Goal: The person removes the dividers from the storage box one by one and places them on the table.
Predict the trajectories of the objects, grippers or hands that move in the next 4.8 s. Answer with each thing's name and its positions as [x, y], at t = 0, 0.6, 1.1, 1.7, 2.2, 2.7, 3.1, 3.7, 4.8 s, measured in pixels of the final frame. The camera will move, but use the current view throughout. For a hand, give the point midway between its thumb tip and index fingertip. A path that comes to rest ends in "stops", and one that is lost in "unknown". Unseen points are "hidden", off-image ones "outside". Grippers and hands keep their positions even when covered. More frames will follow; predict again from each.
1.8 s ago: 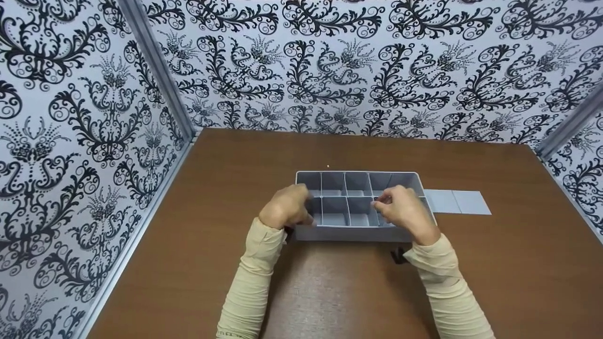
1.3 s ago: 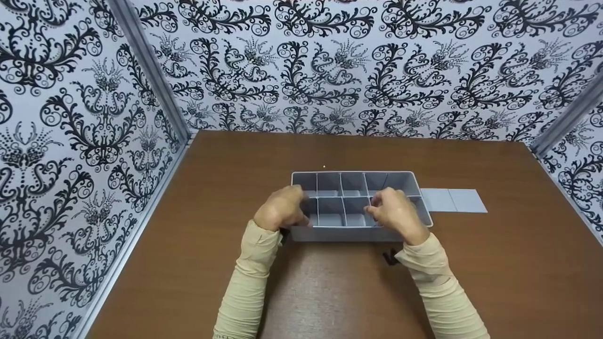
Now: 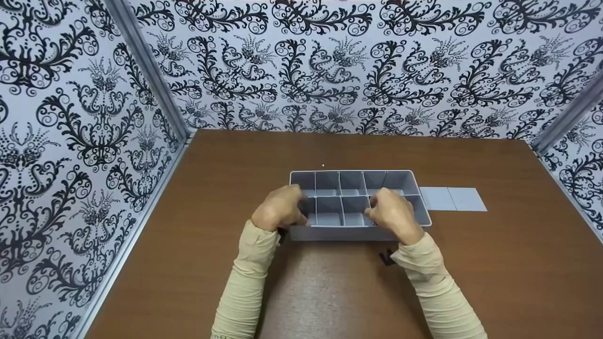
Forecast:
gray square plastic divider: [370, 209] [370, 208] [371, 207] [372, 205] [373, 203] [369, 200] [374, 197] [400, 194] [440, 201]
right hand: [372, 215] [373, 213] [372, 206] [373, 201] [376, 196] [377, 191] [382, 190] [411, 187] [452, 196]

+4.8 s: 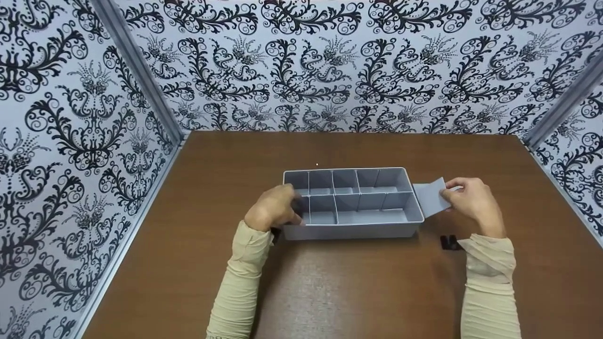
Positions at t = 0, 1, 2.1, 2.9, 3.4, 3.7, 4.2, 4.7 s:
gray square plastic divider: [432, 198] [438, 214] [439, 218] [441, 220] [444, 222] [442, 221] [446, 226] [446, 226]
right hand: [444, 192] [452, 219] [457, 222] [456, 221] [454, 217] [450, 216] [459, 221] [456, 225]

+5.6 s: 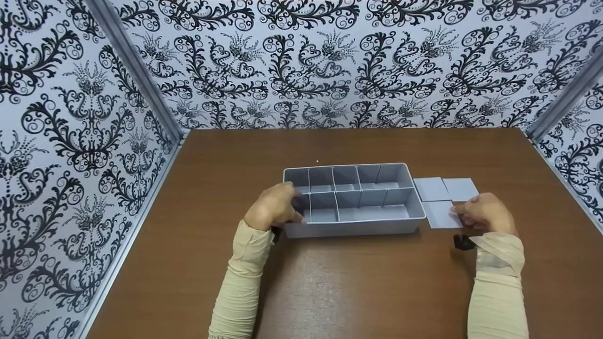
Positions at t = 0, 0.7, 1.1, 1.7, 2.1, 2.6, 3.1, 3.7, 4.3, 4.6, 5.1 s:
right hand: [458, 215] [403, 193] [361, 197] [338, 205] [336, 206] [335, 210] stops

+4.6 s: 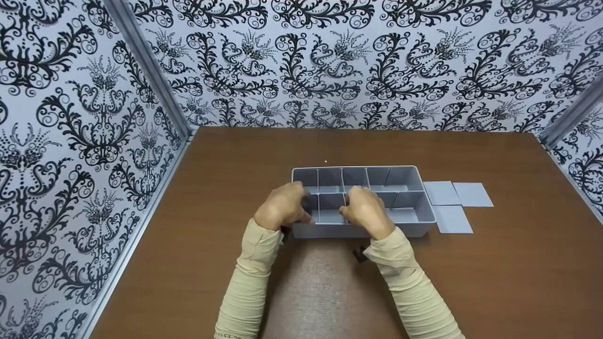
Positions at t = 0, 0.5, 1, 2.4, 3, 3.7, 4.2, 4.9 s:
gray square plastic divider: [346, 207] [346, 207] [346, 206] [351, 201] [351, 201] [351, 198] [354, 196] [379, 185]
right hand: [346, 214] [347, 214] [347, 214] [352, 202] [351, 200] [359, 196] [363, 195] [390, 181]

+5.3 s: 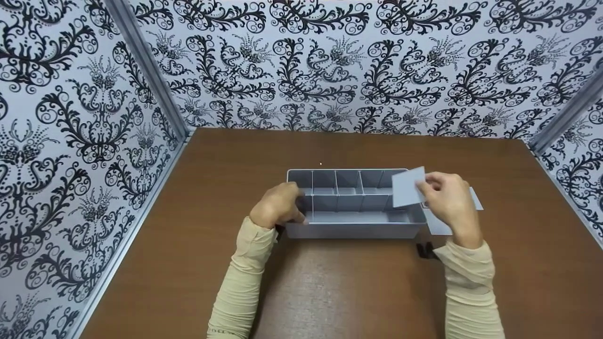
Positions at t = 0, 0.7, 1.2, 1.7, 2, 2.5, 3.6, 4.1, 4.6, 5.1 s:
gray square plastic divider: [408, 187] [452, 192] [469, 202] [480, 213] [480, 216] [479, 217] hidden [472, 223] stops
right hand: [420, 182] [463, 189] [479, 196] [491, 206] [493, 211] [494, 215] unknown

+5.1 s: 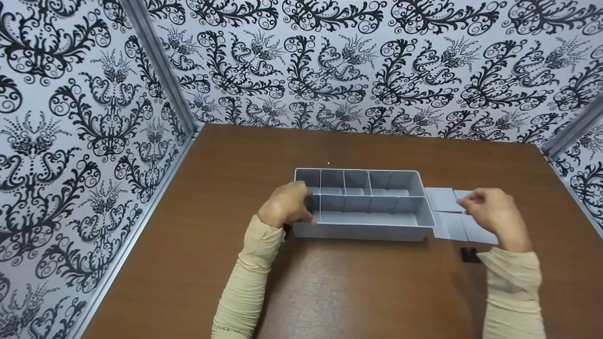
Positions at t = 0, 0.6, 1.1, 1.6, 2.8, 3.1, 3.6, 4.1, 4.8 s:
right hand: [461, 204] [384, 195] [344, 199] [330, 202] [320, 214] stops

